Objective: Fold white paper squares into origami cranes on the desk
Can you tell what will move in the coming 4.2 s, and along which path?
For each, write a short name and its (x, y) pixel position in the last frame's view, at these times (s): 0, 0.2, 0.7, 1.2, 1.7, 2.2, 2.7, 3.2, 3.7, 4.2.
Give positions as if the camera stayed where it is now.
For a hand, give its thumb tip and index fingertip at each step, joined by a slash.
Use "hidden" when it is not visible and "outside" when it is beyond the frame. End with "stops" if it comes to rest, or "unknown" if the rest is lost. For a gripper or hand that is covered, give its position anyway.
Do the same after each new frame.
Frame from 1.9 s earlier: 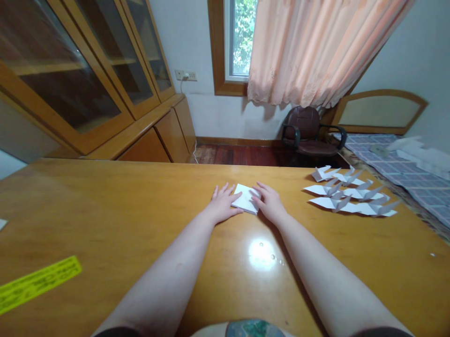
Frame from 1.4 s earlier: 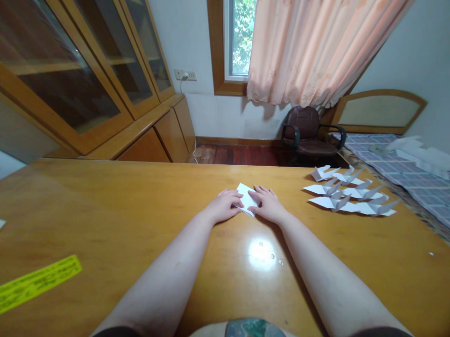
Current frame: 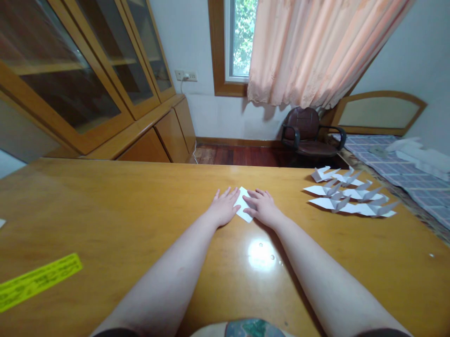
left hand: (240, 207)/(242, 192) (239, 204)/(240, 190) (238, 203)/(236, 190) (237, 203)/(233, 188) (229, 195)/(226, 184) (230, 191)/(231, 191) (230, 192)/(231, 195) (228, 187)/(233, 189) (238, 202)/(240, 188) (241, 211)/(244, 195)

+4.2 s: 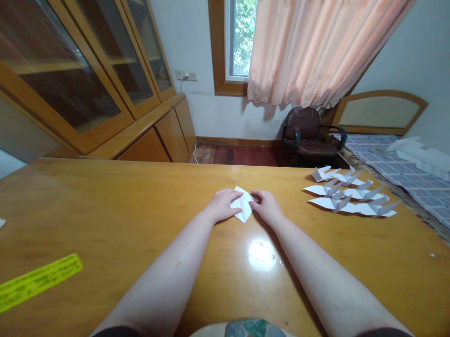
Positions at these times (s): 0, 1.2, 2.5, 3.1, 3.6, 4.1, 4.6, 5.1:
left hand: (241, 211)/(244, 194) (244, 218)/(248, 205) (229, 200)/(241, 191) (225, 199)/(238, 194) (232, 200)/(239, 198) (233, 198)/(237, 193) (237, 201)/(239, 200) (241, 211)/(241, 200)
right hand: (251, 201)/(250, 193) (249, 203)/(246, 197) (244, 214)/(246, 195) (246, 210)/(246, 195) (245, 212)/(245, 196) (245, 211)/(245, 195) (244, 207)/(244, 196) (243, 214)/(245, 195)

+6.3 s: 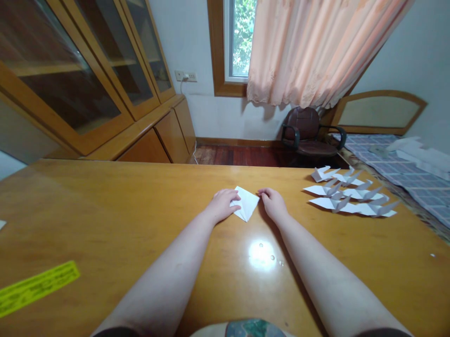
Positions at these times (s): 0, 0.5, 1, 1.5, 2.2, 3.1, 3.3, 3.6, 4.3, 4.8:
right hand: (263, 194)/(257, 193) (252, 203)/(253, 194) (254, 196)/(254, 191) (252, 199)/(251, 189) (247, 207)/(242, 199) (245, 207)/(245, 192) (246, 212)/(243, 194) (247, 216)/(243, 194) (248, 208)/(244, 194) (246, 208)/(243, 196)

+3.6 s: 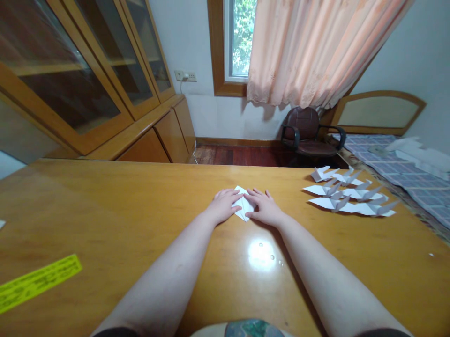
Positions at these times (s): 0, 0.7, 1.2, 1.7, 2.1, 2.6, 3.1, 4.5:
white folded paper square: (243, 203) (243, 203) (243, 203) (242, 202) (242, 202) (245, 198) (247, 194) (247, 201)
left hand: (240, 208)/(244, 195) (241, 208)/(243, 194) (242, 208)/(243, 193) (241, 208)/(240, 192) (238, 204)/(236, 202) (239, 199)/(241, 195) (241, 206)/(242, 195) (237, 202)/(236, 203)
right hand: (246, 215)/(243, 194) (247, 208)/(243, 193) (246, 208)/(242, 196) (245, 208)/(242, 196) (246, 212)/(245, 189) (255, 199)/(253, 200) (253, 202)/(252, 202) (247, 201)/(249, 205)

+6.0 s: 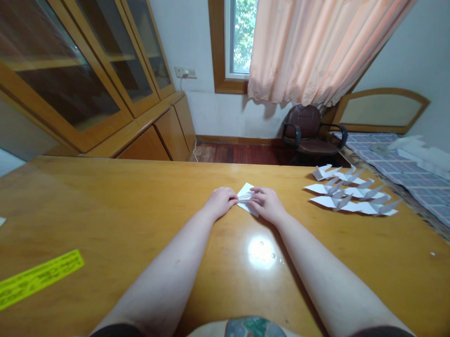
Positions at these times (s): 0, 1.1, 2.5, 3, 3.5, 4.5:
left hand: (238, 201)/(239, 202) (238, 201)/(235, 203) (237, 201)/(246, 200) (237, 202)/(247, 202) (242, 206)/(245, 208) (253, 222)/(250, 207)
right hand: (250, 202)/(248, 200) (252, 200)/(253, 202) (253, 199)/(254, 200) stops

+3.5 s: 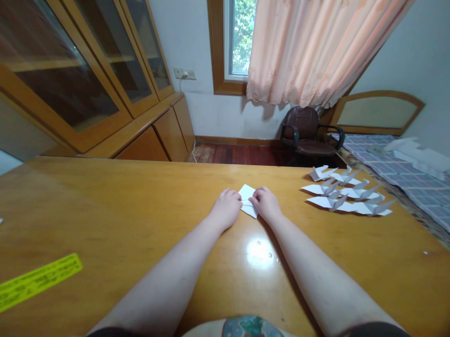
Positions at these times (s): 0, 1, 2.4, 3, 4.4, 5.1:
left hand: (240, 206)/(242, 209) (250, 222)/(247, 207) (257, 228)/(248, 206) (255, 226)/(248, 207) (234, 212)/(233, 208) (241, 206)/(242, 201)
right hand: (250, 198)/(253, 200) (251, 198)/(254, 200) (259, 207)/(253, 197) (256, 205)/(251, 201) (251, 206)/(242, 198) (251, 205)/(242, 199)

